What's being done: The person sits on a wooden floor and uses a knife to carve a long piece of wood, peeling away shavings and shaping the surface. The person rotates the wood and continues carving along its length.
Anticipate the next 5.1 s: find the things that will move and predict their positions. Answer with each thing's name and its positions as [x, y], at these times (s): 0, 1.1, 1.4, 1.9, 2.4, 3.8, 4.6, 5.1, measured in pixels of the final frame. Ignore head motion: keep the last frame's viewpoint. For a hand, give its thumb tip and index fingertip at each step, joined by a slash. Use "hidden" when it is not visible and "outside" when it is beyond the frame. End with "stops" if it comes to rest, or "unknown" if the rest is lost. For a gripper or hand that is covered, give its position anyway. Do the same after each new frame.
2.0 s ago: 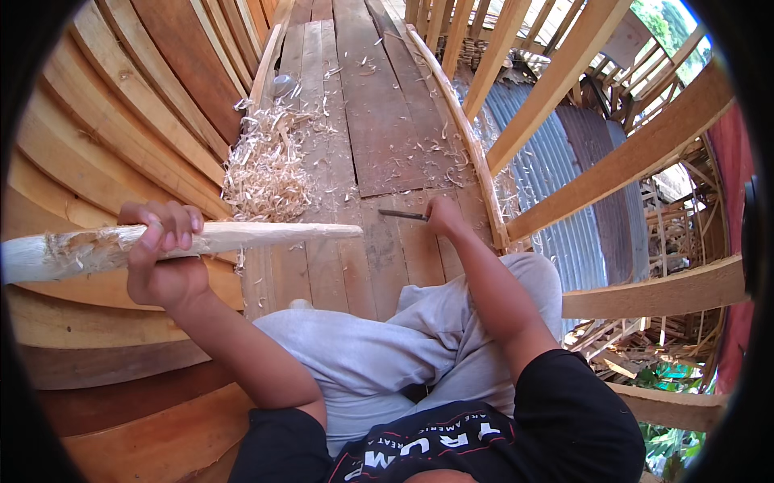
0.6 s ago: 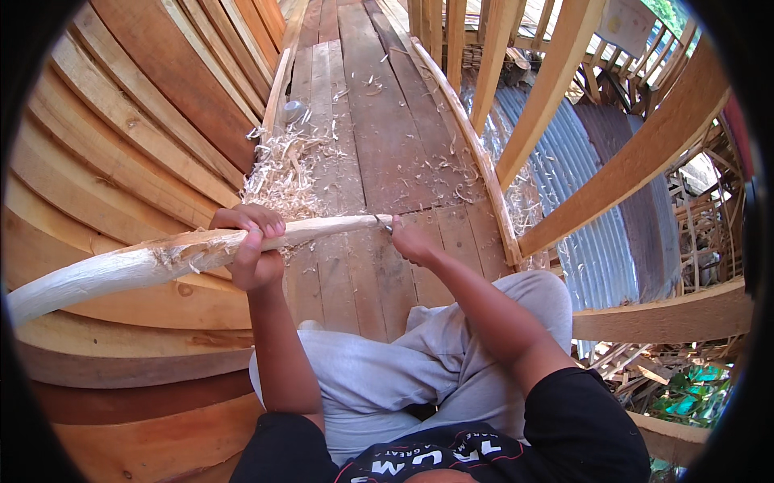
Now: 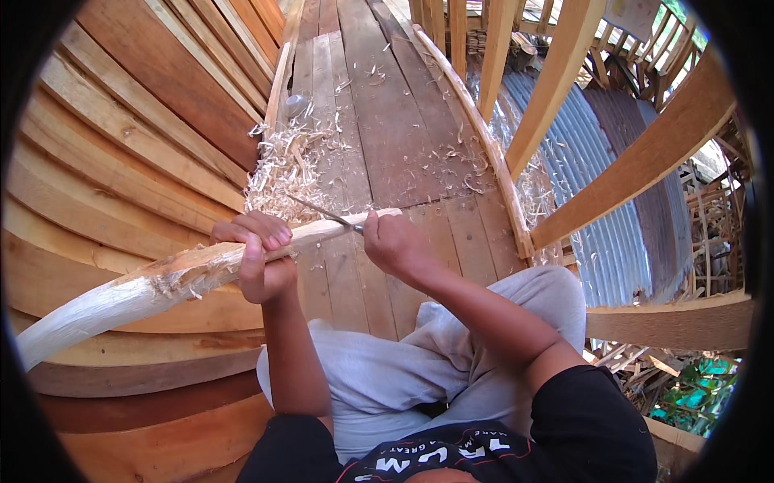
long carved wooden stick: [218, 263] [204, 271] [206, 263] [201, 259] [213, 259] [206, 257] stops
carving knife: [347, 225] [367, 214] [417, 216] [373, 214] [378, 212] [360, 220] [379, 209] [384, 204]
left hand: [251, 241]/[246, 236] [275, 228]/[260, 231] [277, 223]/[265, 223] [245, 227]/[240, 230] [252, 226]/[246, 227] [235, 226]/[236, 229] stops
right hand: [374, 216]/[381, 236] [394, 209]/[399, 226] [426, 219]/[433, 225] [388, 210]/[396, 227] [395, 208]/[401, 225] [384, 212]/[392, 228] [395, 207]/[402, 224] [404, 207]/[408, 224]

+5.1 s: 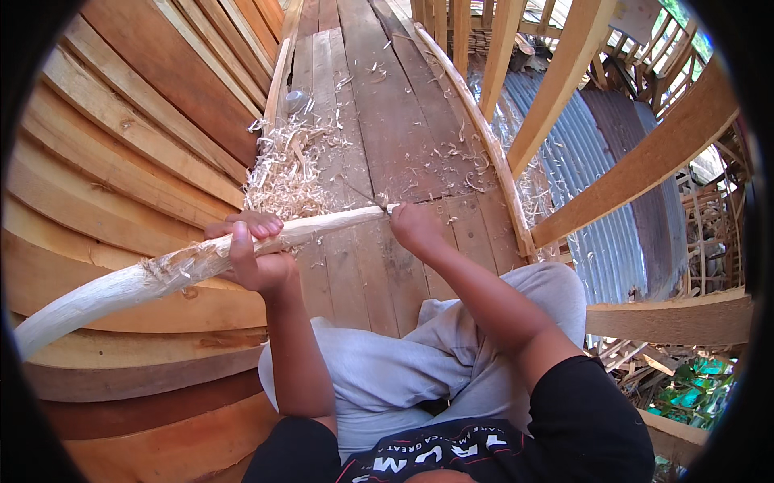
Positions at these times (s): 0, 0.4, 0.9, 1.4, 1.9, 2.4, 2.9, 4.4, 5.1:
carving knife: [380, 205] [379, 210] [367, 213] [354, 217] [398, 212] [392, 211] [396, 214] [421, 228] [394, 220]
left hand: [240, 228]/[239, 231] [232, 229]/[234, 232] [236, 224]/[235, 224] [228, 223]/[231, 227] [232, 223]/[233, 225] [233, 224]/[235, 226] [239, 222]/[237, 226] [270, 265]/[256, 251] [267, 259]/[252, 243]
right hand: [400, 208]/[403, 225] [394, 206]/[400, 227] [387, 219]/[397, 232] [386, 219]/[395, 227] [393, 219]/[406, 230] [395, 217]/[406, 229] [399, 219]/[411, 230] [417, 219]/[424, 228] [405, 218]/[412, 231]

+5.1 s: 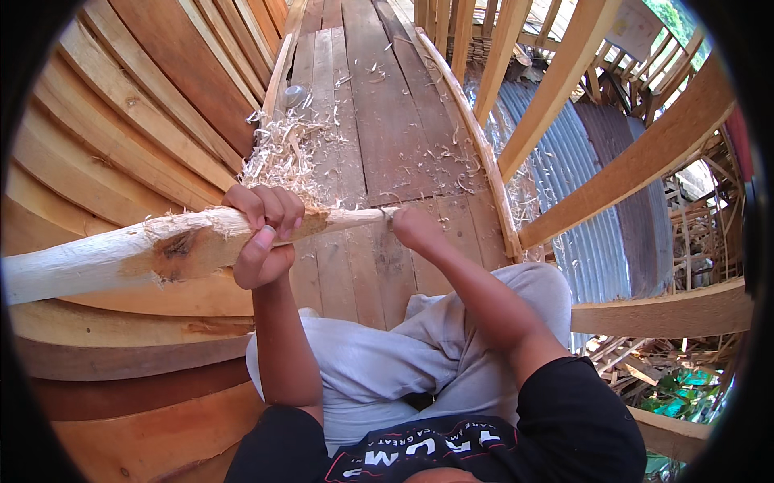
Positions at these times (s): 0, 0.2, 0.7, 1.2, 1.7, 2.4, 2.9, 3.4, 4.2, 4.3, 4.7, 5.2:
carving knife: [386, 216] [373, 216] [357, 217] [367, 213] [388, 215] [389, 215] [365, 212] [376, 216] [384, 217] [357, 219] [359, 218] [377, 214]
left hand: [269, 237]/[254, 222] [273, 237]/[257, 221] [261, 229]/[245, 215] [256, 227]/[240, 214] [282, 236]/[265, 220] [258, 227]/[242, 214] [249, 228]/[235, 216] [257, 231]/[241, 218] [258, 235]/[242, 223] [259, 237]/[244, 226] [267, 235]/[251, 225] [279, 235]/[262, 222]
right hand: [396, 214]/[403, 228] [389, 214]/[396, 225] [382, 212]/[386, 224] [385, 207]/[391, 226] [396, 211]/[403, 225] [395, 212]/[399, 221] [383, 210]/[389, 226] [385, 212]/[393, 226] [389, 215]/[396, 226] [376, 214]/[383, 229] [381, 211]/[390, 228] [388, 209]/[395, 222]

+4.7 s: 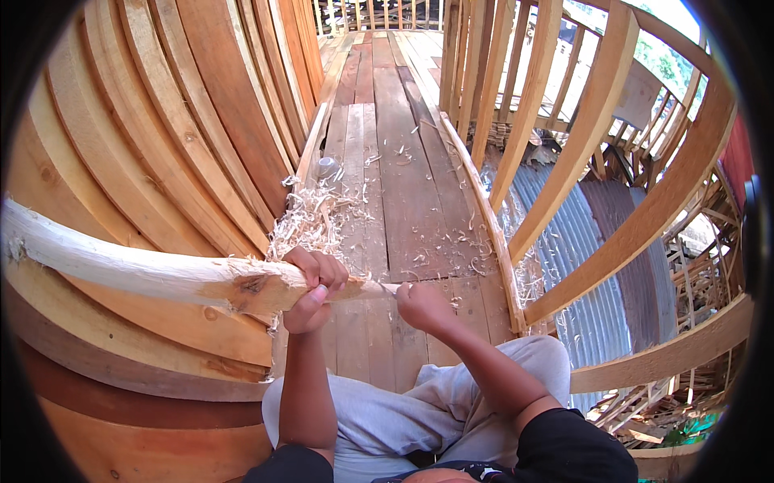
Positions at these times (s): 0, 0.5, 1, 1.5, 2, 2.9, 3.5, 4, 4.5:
long carved wooden stick: [254, 287] [264, 286] [276, 295] [278, 288] [255, 274] [252, 278] [254, 277] [259, 275] [267, 275]
carving knife: [387, 290] [403, 287] [418, 291] [431, 298] [395, 290] [382, 288] [389, 288] [401, 281] [411, 286]
left hand: [325, 292]/[311, 281] [337, 293]/[321, 280] [347, 306]/[333, 291] [339, 303]/[326, 287] [306, 275]/[291, 262] [303, 275]/[288, 263] [303, 278]/[288, 266] [308, 277]/[293, 264] [314, 279]/[298, 266]
right hand: [408, 286]/[413, 301] [414, 284]/[418, 297] [424, 293]/[427, 297] [428, 296]/[432, 304] [405, 285]/[410, 300] [408, 287]/[411, 299] [405, 287]/[410, 302] [411, 283]/[413, 299] [417, 285]/[420, 298]

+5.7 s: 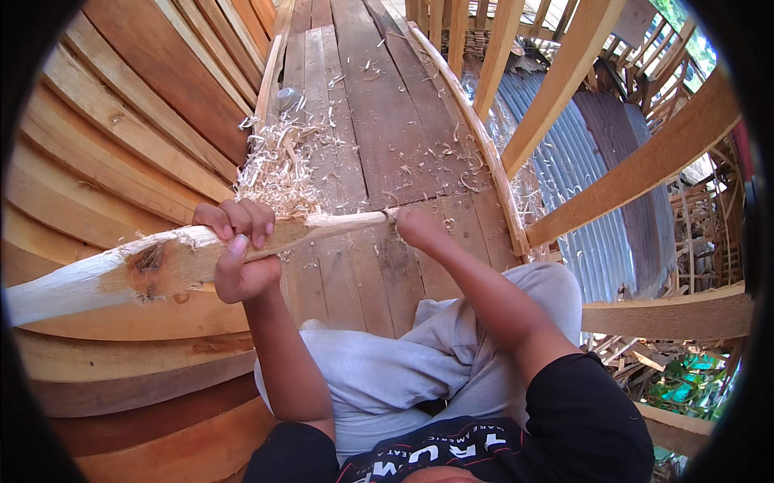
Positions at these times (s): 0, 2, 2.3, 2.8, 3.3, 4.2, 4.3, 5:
long carved wooden stick: [187, 257] [188, 272] [180, 278] [180, 240] [196, 242] [190, 244] [194, 243] [165, 280]
carving knife: [387, 216] [372, 220] [343, 224] [394, 229] [407, 234] [371, 232] [339, 228] [438, 183]
left hand: [241, 243]/[223, 232] [260, 263]/[242, 249] [256, 271]/[241, 256] [258, 265]/[286, 207] [245, 222]/[247, 221] [225, 219]/[227, 219] [224, 220]/[228, 220] [168, 265]/[178, 265]
right hand: [393, 215]/[400, 228] [391, 224]/[393, 227] [373, 221]/[378, 223] [402, 224]/[408, 229] [402, 230]/[410, 238] [387, 232]/[394, 236] [375, 231]/[381, 238] [439, 193]/[448, 193]

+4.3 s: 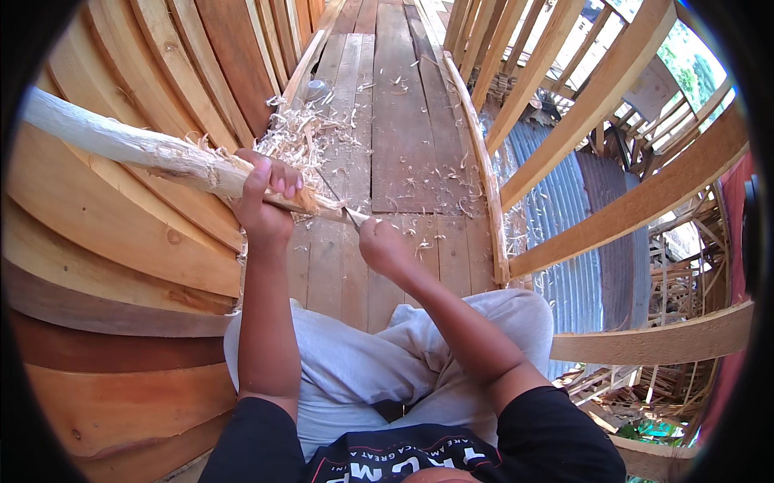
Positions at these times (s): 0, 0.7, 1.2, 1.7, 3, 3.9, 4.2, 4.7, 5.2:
long carved wooden stick: [220, 174] [190, 190] [192, 190] [183, 194] [168, 182] [167, 184] [167, 186] [158, 193] [155, 191]
carving knife: [347, 213] [440, 199] [425, 201] stops
left hand: [259, 161]/[260, 164] [201, 175]/[207, 181] [200, 175]/[205, 178] [193, 179]/[196, 180] [221, 174]/[210, 169] [215, 177]/[209, 174] [209, 180]/[204, 177] [199, 183]/[196, 182] [193, 184]/[190, 182]
right hand: [376, 227]/[379, 236] [440, 211]/[448, 213] [417, 242]/[433, 230] [391, 243]/[404, 226] [374, 190]/[390, 177] [400, 137]/[404, 134] [361, 207]/[351, 185] [366, 198]/[365, 195] [344, 185]/[337, 161]

